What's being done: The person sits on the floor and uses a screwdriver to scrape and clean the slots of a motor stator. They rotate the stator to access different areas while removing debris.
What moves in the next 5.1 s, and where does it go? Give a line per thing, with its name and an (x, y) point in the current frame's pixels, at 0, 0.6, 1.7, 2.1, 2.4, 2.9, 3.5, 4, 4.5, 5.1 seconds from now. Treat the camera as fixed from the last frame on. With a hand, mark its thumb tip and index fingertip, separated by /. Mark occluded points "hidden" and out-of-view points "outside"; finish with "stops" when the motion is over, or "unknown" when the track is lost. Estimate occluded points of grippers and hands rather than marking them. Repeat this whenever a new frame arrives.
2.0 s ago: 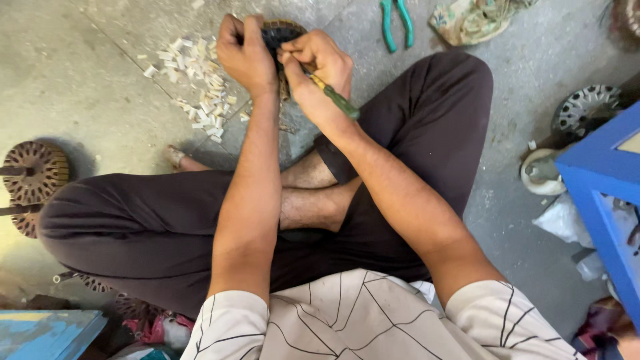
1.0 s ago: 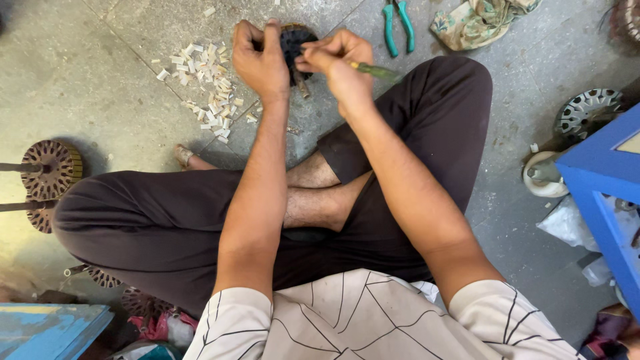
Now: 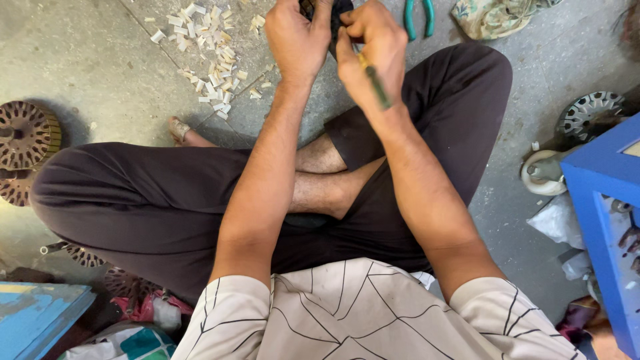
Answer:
black slotted motor stator: (337, 14) (328, 21) (308, 55) (305, 49) (303, 44) (306, 51) (310, 56) (319, 55) stops
green-handled screwdriver: (369, 70) (412, 51) (402, 67) (370, 81) (349, 87) (318, 136) (382, 90) (359, 103) (368, 96) (349, 123)
left hand: outside/(315, 2) outside/(306, 6) (304, 10)/(305, 27) unknown
right hand: (345, 29)/(354, 31) (361, 26)/(373, 29) (343, 55)/(354, 54) (324, 63)/(336, 64) (314, 66)/(327, 65) (306, 95)/(313, 96) (336, 74)/(347, 74) (336, 85)/(350, 84) (338, 84)/(350, 84) (335, 106)/(340, 100)

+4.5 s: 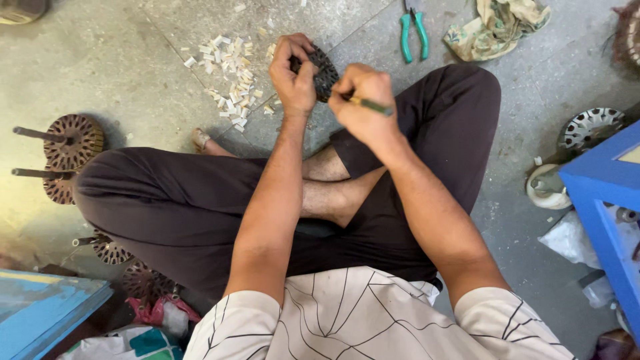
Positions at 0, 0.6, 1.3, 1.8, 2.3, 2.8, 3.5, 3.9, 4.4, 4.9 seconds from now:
black slotted motor stator: (319, 70) (317, 69) (317, 57) (321, 59) (309, 58) (321, 68) (313, 69) (300, 55) (292, 55) (295, 54)
green-handled screwdriver: (361, 102) (344, 126) (382, 101) (344, 134) (372, 111) (365, 101) (395, 90) (331, 136) (370, 114) (339, 126)
left hand: (308, 64)/(302, 62) (314, 66)/(308, 38) (304, 55)/(291, 19) (308, 51)/(298, 39) (295, 55)/(281, 35) (318, 66)/(302, 46) (302, 66)/(286, 35) (287, 46)/(273, 26) (273, 52)/(246, 22) (276, 51)/(246, 22)
right hand: (334, 92)/(344, 92) (332, 111)/(335, 105) (338, 86)/(354, 87) (334, 93)/(336, 89) (324, 86)/(337, 89) (332, 87)/(348, 87) (342, 86)/(357, 88) (314, 99)/(321, 95) (323, 83)/(334, 84) (315, 91)/(327, 94)

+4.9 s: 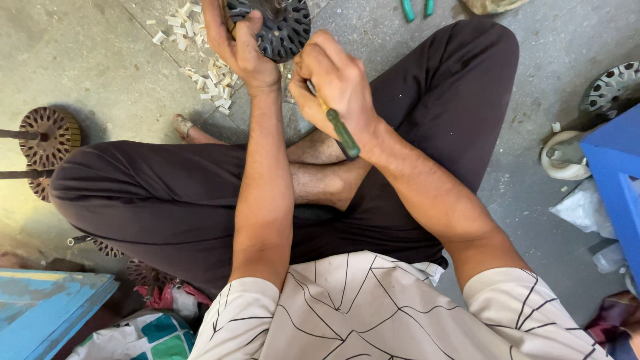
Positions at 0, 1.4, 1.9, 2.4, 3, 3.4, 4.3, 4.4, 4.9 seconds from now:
green-handled screwdriver: (329, 112) (330, 146) (344, 123) (352, 89) (345, 88) (315, 107) (326, 110) (328, 106) (341, 85)
left hand: (252, 21)/outside (236, 18)/outside (208, 14)/(227, 12) (224, 17)/(241, 19) (225, 14)/(240, 14) (216, 15)/(231, 10) (219, 12)/outside (216, 12)/outside (224, 12)/outside
right hand: (298, 72)/(312, 76) (300, 74)/(314, 89) (292, 76)/(316, 87) (300, 65)/(322, 69) (301, 64)/(322, 64) (282, 57)/(295, 62) (288, 64)/(305, 76) (287, 64)/(309, 76) (295, 61)/(317, 64)

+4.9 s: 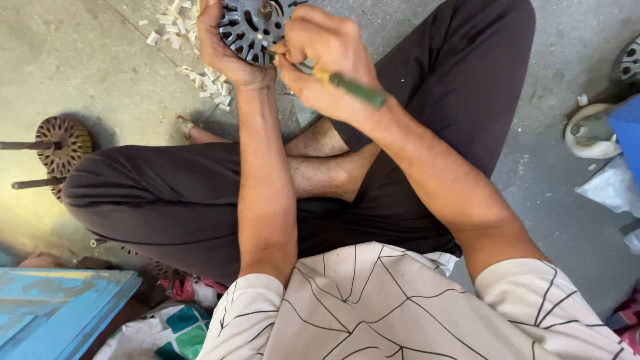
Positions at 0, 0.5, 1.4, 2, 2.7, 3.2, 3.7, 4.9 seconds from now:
green-handled screwdriver: (331, 78) (335, 56) (315, 78) (351, 68) (368, 53) (349, 81) (330, 91) (324, 70)
left hand: (208, 8)/outside (203, 8)/outside outside/(228, 0) (212, 7)/(232, 1) (215, 8)/(229, 3) (204, 11)/(222, 7) (222, 4)/(231, 8) (212, 3)/outside
right hand: (281, 57)/(303, 58) (283, 46)/(308, 53) (279, 46)/(288, 58) (284, 53)/(310, 58) (290, 24)/(311, 37) (274, 55)/(302, 66) (275, 54)/(297, 64) (273, 47)/(292, 56)

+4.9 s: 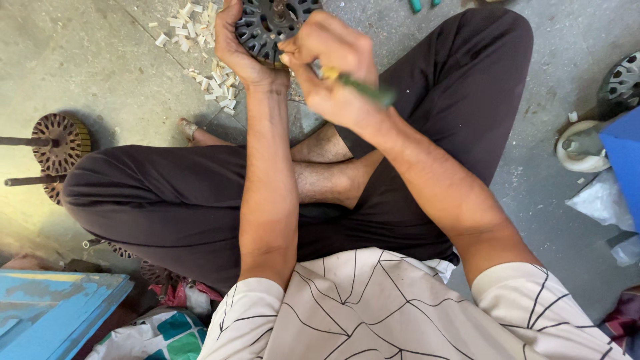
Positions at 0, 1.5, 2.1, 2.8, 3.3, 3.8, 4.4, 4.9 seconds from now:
black slotted motor stator: (274, 22) (283, 23) (274, 22) (271, 27) (288, 27) (281, 26) (270, 24) (274, 22)
green-handled screwdriver: (340, 77) (384, 30) (352, 38) (378, 50) (400, 60) (358, 81) (359, 59) (340, 100)
left hand: (229, 9)/(242, 2) outside/(280, 5) (236, 3)/(267, 6) (237, 2)/(266, 6) (243, 12)/(240, 13) (259, 25)/outside (241, 6)/outside (247, 10)/outside
right hand: (291, 53)/(310, 62) (317, 15)/(334, 18) (290, 21)/(302, 24) (284, 7)/(294, 10) (321, 36)/(343, 46) (304, 56)/(325, 63) (302, 50)/(330, 57) (299, 67)/(310, 72)

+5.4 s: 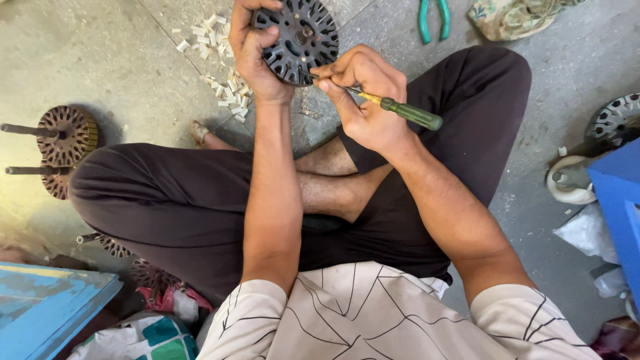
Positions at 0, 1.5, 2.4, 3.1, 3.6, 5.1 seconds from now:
black slotted motor stator: (298, 40) (298, 40) (290, 36) (298, 39) (303, 46) (318, 68)
green-handled screwdriver: (381, 101) (366, 90) (336, 118) (363, 111) (373, 55) (399, 83)
left hand: (271, 34)/(272, 11) (266, 38)/(269, 18) (266, 33)/(260, 13) (268, 36)/(266, 17) (276, 36)/(282, 21) (306, 34)/(317, 32)
right hand: (322, 78)/(348, 88) (309, 73)/(332, 81) (313, 80)/(324, 94) (314, 79)/(334, 89) (319, 68)/(344, 66) (332, 73)/(346, 78)

